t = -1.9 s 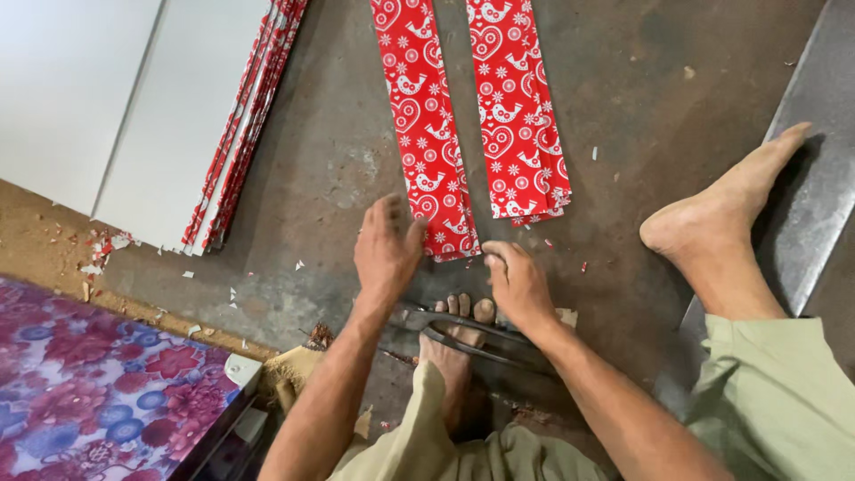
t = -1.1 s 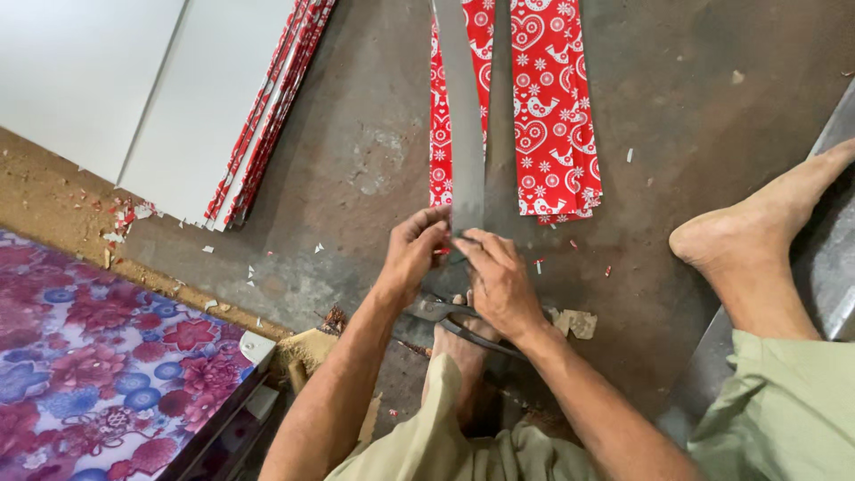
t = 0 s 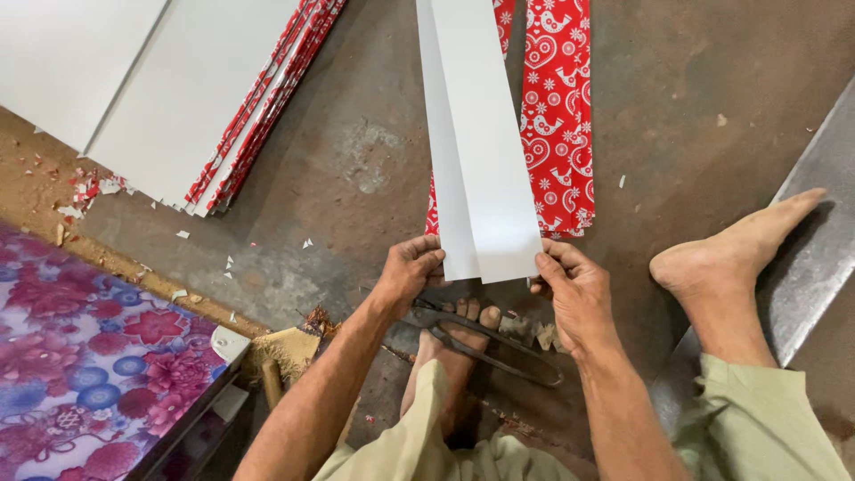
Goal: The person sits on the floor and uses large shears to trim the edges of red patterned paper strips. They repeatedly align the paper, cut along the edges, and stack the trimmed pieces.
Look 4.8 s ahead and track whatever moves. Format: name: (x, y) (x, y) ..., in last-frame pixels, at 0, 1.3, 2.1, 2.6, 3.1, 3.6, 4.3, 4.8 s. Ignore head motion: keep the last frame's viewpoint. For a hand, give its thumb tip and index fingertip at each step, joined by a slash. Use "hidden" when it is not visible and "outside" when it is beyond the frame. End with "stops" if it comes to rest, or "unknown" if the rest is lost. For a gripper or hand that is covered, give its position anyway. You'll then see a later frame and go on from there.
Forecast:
large metal shears: (461, 334) (508, 332) (480, 308) stops
red patterned strip with white back: (444, 140) (322, 101) (346, 128) (333, 105) (335, 110) (332, 104) (333, 107) (337, 111)
red patterned strip with white back: (486, 134) (457, 118) stops
left hand: (442, 247)/(452, 245) (384, 194)/(396, 193) (405, 210)/(410, 214) (405, 208)/(409, 212) (377, 187)/(380, 188) (377, 189)/(380, 190) (383, 195)/(384, 197) (388, 203)/(390, 205)
right hand: (538, 256)/(531, 244) (546, 377)/(539, 344) (516, 365)/(508, 346) (513, 357)/(510, 344) (513, 350)/(516, 357) (511, 351)/(514, 357) (509, 349)/(515, 356) (513, 342)/(520, 348)

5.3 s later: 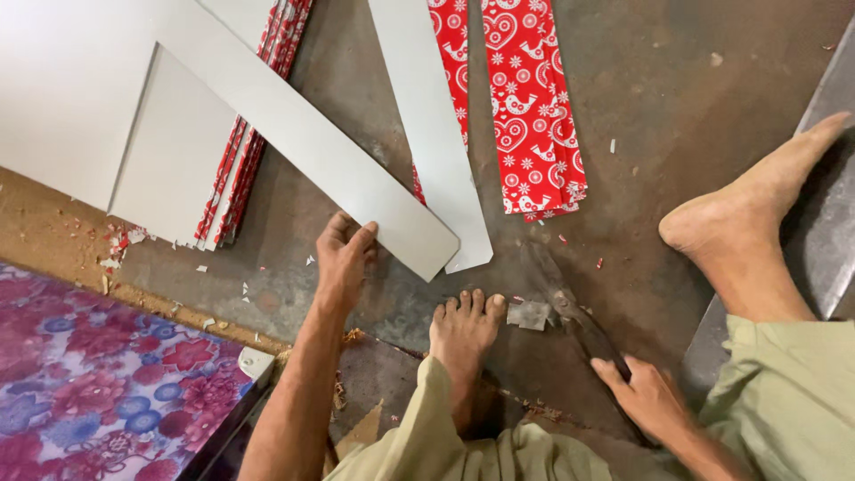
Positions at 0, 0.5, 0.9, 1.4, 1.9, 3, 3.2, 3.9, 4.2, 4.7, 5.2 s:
red patterned strip with white back: (307, 134) (367, 90) (418, 122) (382, 125) (430, 121) (405, 93) (410, 87) (411, 74) (411, 74) (411, 74) hidden
red patterned strip: (528, 94) (528, 94) (528, 94) (528, 94) (528, 94) (528, 94) (528, 94) (529, 33) (525, 39) (526, 53) (425, 113)
left hand: (373, 222)/(372, 213) (432, 215)/(415, 179) (412, 231)/(414, 219) (414, 213)/(408, 184) (424, 222)/(422, 198) (404, 171)/(392, 138) (404, 179)/(384, 146) (505, 198)/(505, 187) (516, 197)/(521, 189) (496, 100)/(492, 69) (414, 115)/(379, 75)
right hand: (596, 361)/(614, 357) (445, 275)/(450, 249) (496, 239)/(495, 221) (466, 285)/(485, 248) (482, 249)/(495, 218) (497, 228)/(498, 218) (565, 210)/(581, 202) (592, 168)/(590, 161) (566, 188)/(568, 181) (574, 250)/(579, 221) (489, 301)/(490, 261)

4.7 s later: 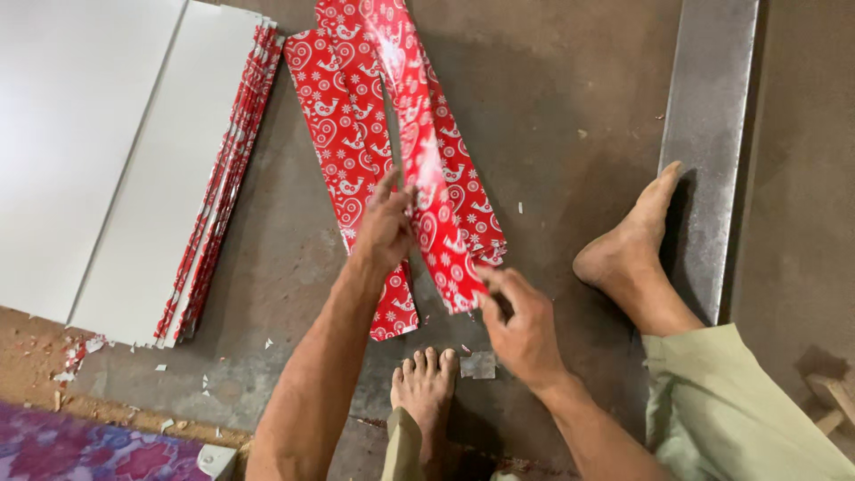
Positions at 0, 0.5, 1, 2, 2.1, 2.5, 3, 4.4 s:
large metal shears: (523, 371) (523, 371) (523, 371) (523, 371) (523, 371) (533, 359) (458, 365) (456, 343)
red patterned strip: (425, 154) (357, 204) (349, 199) (335, 160) (339, 170) (339, 173) (345, 177) (353, 166)
left hand: (412, 188)/(408, 165) (350, 206)/(318, 178) (379, 333)/(376, 312) (359, 302)/(354, 299) (357, 304)/(354, 300) (357, 304)/(357, 300) (359, 302)/(351, 294) (326, 313)/(318, 309)
right hand: (487, 300)/(484, 276) (432, 356)/(427, 320) (416, 337)/(413, 310) (486, 360)/(500, 318) (523, 402)/(540, 352) (561, 409)/(581, 401) (530, 416)/(508, 406) (491, 374)/(512, 384)

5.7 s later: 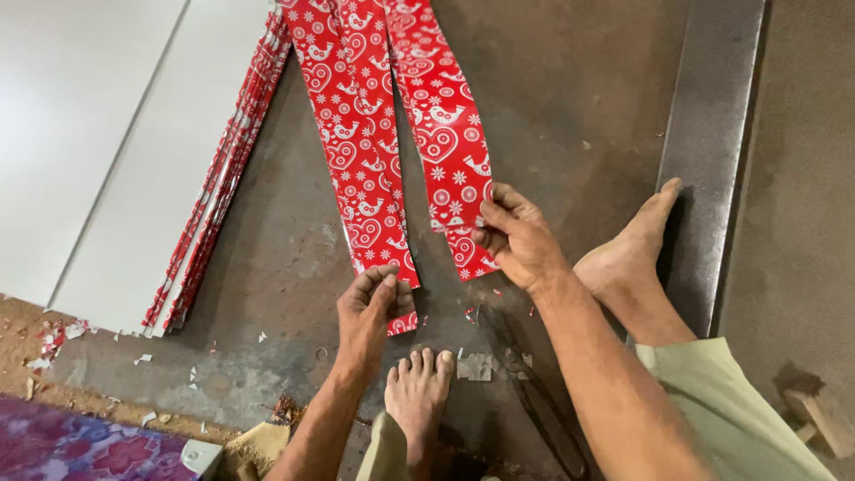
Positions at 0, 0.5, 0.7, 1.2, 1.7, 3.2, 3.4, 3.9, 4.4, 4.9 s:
large metal shears: (526, 381) (526, 381) (526, 381) (526, 381) (526, 381) (490, 382) (490, 381) (492, 377) (487, 375) (632, 377)
red patterned strip: (441, 114) (366, 205) (373, 213) (378, 222) (387, 225) (407, 227) (408, 228) (410, 228) (406, 219) (391, 180)
left hand: (389, 280)/(395, 271) (383, 326)/(393, 324) (389, 332)/(396, 328) (388, 360)/(369, 324) (387, 354)/(375, 329) (419, 350)/(408, 350) (420, 350)/(408, 349) (422, 354)/(410, 352) (423, 351)/(411, 352) (319, 346)/(333, 345)
right hand: (485, 207)/(481, 197) (418, 316)/(412, 320) (421, 320)/(418, 331) (421, 331)/(421, 325) (427, 331)/(428, 324) (564, 425)/(546, 418) (556, 417)/(539, 409) (531, 408)/(531, 389) (517, 399)/(538, 409) (658, 394)/(674, 403)

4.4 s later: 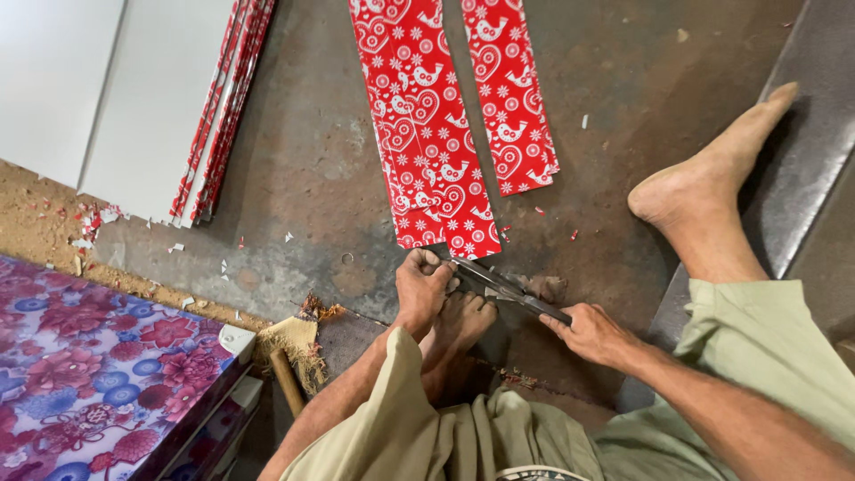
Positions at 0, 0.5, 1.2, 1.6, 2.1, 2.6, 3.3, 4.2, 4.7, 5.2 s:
large metal shears: (516, 294) (695, 318) (643, 258) (677, 248) (677, 248) (677, 248) (677, 248) (628, 231) (581, 307) (563, 285)
red patterned strip: (444, 118) (429, 67) (429, 67) (400, 7) outside (451, 17) stops
red patterned strip: (506, 83) (506, 83) (506, 83) outside outside (539, 33) (535, 61) (506, 73) (501, 82) (498, 86)
left hand: (451, 265)/(438, 264) (344, 250)/(359, 250) (456, 247)/(464, 252) (409, 187)/(418, 193) (448, 232)/(441, 225) (484, 218)/(483, 220) (490, 242)/(477, 200) (485, 238)/(484, 232) (483, 239)/(482, 229) (485, 240)/(475, 234)
right hand: (544, 320)/(563, 331) (707, 330)/(721, 340) (591, 214)/(601, 199) (548, 164)/(563, 156) (592, 141)/(576, 133) (529, 216)/(524, 202) (533, 229)/(535, 209) (605, 304)/(621, 309) (624, 377)/(620, 368) (612, 340)/(610, 337)

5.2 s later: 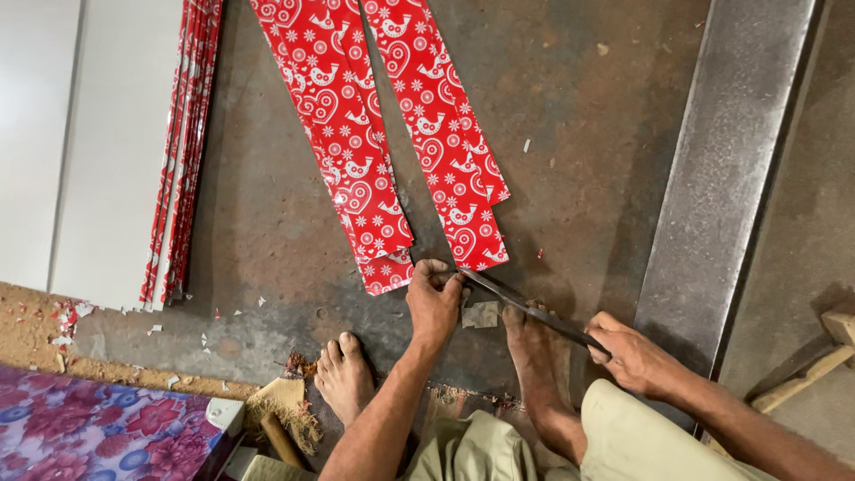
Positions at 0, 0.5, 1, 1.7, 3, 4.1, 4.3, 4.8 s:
large metal shears: (534, 313) (535, 308) (533, 302) (558, 275) (612, 208) stops
red patterned strip: (438, 134) (440, 138) (434, 133) (420, 67) (410, 67) (330, 103) stops
red patterned strip: (486, 171) (486, 171) (486, 171) (486, 171) (486, 171) (446, 99) (445, 109) (448, 120)
left hand: (458, 275)/(447, 270) (458, 274)/(447, 273) (455, 273)/(445, 277) (291, 268)/(293, 272) (452, 136)/(456, 136) (447, 259)/(435, 244) (453, 267)/(450, 249) (458, 279)/(448, 250)
right hand: (598, 352)/(596, 349) (574, 338)/(590, 335) (568, 326)/(583, 329) (570, 309)/(573, 328) (530, 161)/(518, 169) (502, 255)/(501, 239) stops

